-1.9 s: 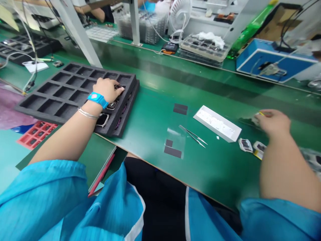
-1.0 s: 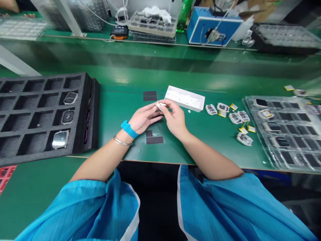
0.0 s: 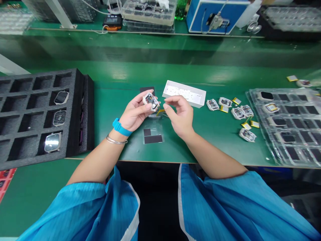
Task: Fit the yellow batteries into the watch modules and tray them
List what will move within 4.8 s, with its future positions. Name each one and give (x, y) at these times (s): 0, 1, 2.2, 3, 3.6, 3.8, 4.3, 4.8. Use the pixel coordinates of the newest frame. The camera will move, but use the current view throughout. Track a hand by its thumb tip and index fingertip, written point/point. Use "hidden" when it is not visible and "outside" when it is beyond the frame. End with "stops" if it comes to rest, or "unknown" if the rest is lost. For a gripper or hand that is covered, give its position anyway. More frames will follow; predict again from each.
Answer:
white watch module with yellow battery: (151, 102) (155, 106) (156, 108) (150, 103) (159, 116) (160, 115) (154, 114) (140, 127)
left hand: (154, 104)/(152, 91) (162, 117)/(148, 95) (161, 115)/(155, 101) (152, 107)/(147, 95) (160, 116)/(160, 107) (162, 116)/(161, 108) (157, 112)/(155, 109) (146, 127)/(147, 124)
right hand: (164, 104)/(165, 102) (160, 110)/(158, 113) (164, 107)/(162, 109) (158, 114)/(159, 110) (163, 110)/(161, 101) (161, 108)/(159, 100) (162, 104)/(160, 94) (151, 130)/(149, 130)

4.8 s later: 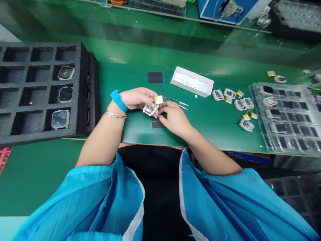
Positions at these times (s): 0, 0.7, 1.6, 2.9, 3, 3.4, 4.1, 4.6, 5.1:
white watch module with yellow battery: (150, 109) (149, 110) (165, 97) (165, 97) (165, 96) (172, 93) (176, 95) (174, 94) (173, 89)
left hand: (158, 109)/(158, 107) (157, 109)/(158, 104) (163, 98)/(163, 96) (163, 99)/(162, 96) (163, 98)/(163, 96) (166, 98)/(164, 94) (168, 103)/(167, 97) (165, 100)/(169, 95) (166, 93)/(167, 88)
right hand: (158, 116)/(155, 116) (157, 115)/(156, 117) (162, 100)/(169, 95) (162, 101)/(168, 99) (163, 102)/(166, 100) (163, 100)/(167, 90) (166, 93)/(166, 95) (163, 97)/(162, 100) (163, 98)/(161, 92)

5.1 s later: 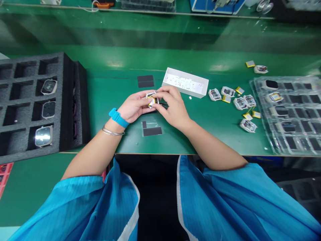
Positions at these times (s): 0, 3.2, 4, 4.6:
white watch module with yellow battery: (152, 100) (51, 66) stops
white watch module with yellow battery: (260, 69) (200, 62) (157, 97) (158, 99)
left hand: (155, 99)/(157, 92) (117, 68)/(114, 52) (163, 106)/(158, 88) (165, 115)/(157, 93)
right hand: (154, 104)/(150, 98) (194, 80)/(206, 37) (161, 103)/(158, 102) (160, 106)/(159, 105)

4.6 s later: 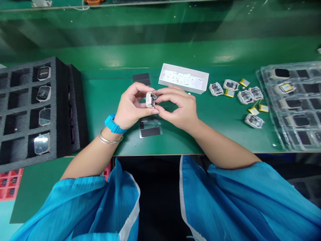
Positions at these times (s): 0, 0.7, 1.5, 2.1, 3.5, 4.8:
white watch module with yellow battery: (151, 100) (152, 99) (152, 98) (152, 99) (155, 110) (143, 102)
left hand: (160, 117)/(151, 93) (161, 117)/(151, 93) (157, 111)/(151, 90) (158, 109)/(152, 90) (161, 110)/(158, 102) (145, 99)/(144, 95)
right hand: (155, 107)/(154, 105) (157, 106)/(156, 106) (159, 99)/(159, 100) (159, 100)/(158, 104) (153, 102)/(153, 97) (143, 122)/(143, 124)

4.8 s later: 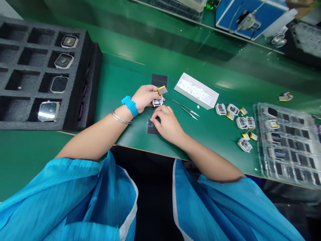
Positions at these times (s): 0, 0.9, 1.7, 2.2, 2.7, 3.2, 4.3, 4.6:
white watch module with yellow battery: (157, 100) (157, 100) (157, 100) (159, 102) (161, 109) (161, 109) (163, 109) (165, 107)
small black adhesive pad: (150, 123) (150, 123) (155, 121) (174, 104) (165, 108) (163, 110) hidden hidden
left hand: (160, 98)/(161, 94) (161, 99)/(162, 93) (162, 98)/(162, 93) (164, 101)/(166, 98) (166, 106)/(166, 103) (165, 106)/(167, 104) (168, 107)/(168, 105) (169, 112)/(173, 104)
right hand: (151, 119)/(151, 121) (151, 120)/(150, 121) (155, 121)/(157, 125) (173, 105)/(179, 108) (166, 109)/(172, 107) (165, 110)/(171, 108) (169, 102)/(168, 102) (171, 101)/(169, 102)

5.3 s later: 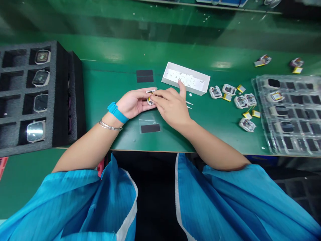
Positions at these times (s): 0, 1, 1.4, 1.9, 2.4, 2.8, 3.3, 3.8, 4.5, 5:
white watch module with yellow battery: (150, 99) (152, 97) (154, 98) (153, 98) (141, 82) (14, 116) (8, 135) (6, 138) stops
purple watch module with yellow battery: (264, 60) (264, 60) (264, 60) (264, 60) (264, 60) hidden hidden hidden (235, 56) (209, 67)
left hand: (150, 96)/(157, 90) (162, 99)/(160, 93) (161, 101)/(160, 97) (162, 99)/(160, 98) (144, 75)/(145, 70) (45, 112)/(2, 99) (21, 128)/(16, 128) (146, 82)/(148, 77) (149, 88)/(149, 87) (154, 101)/(153, 87)
right hand: (152, 100)/(147, 101) (151, 103)/(149, 86) (150, 106)/(146, 89) (153, 105)/(146, 90) (156, 95)/(156, 84) (155, 97)/(156, 91) unknown

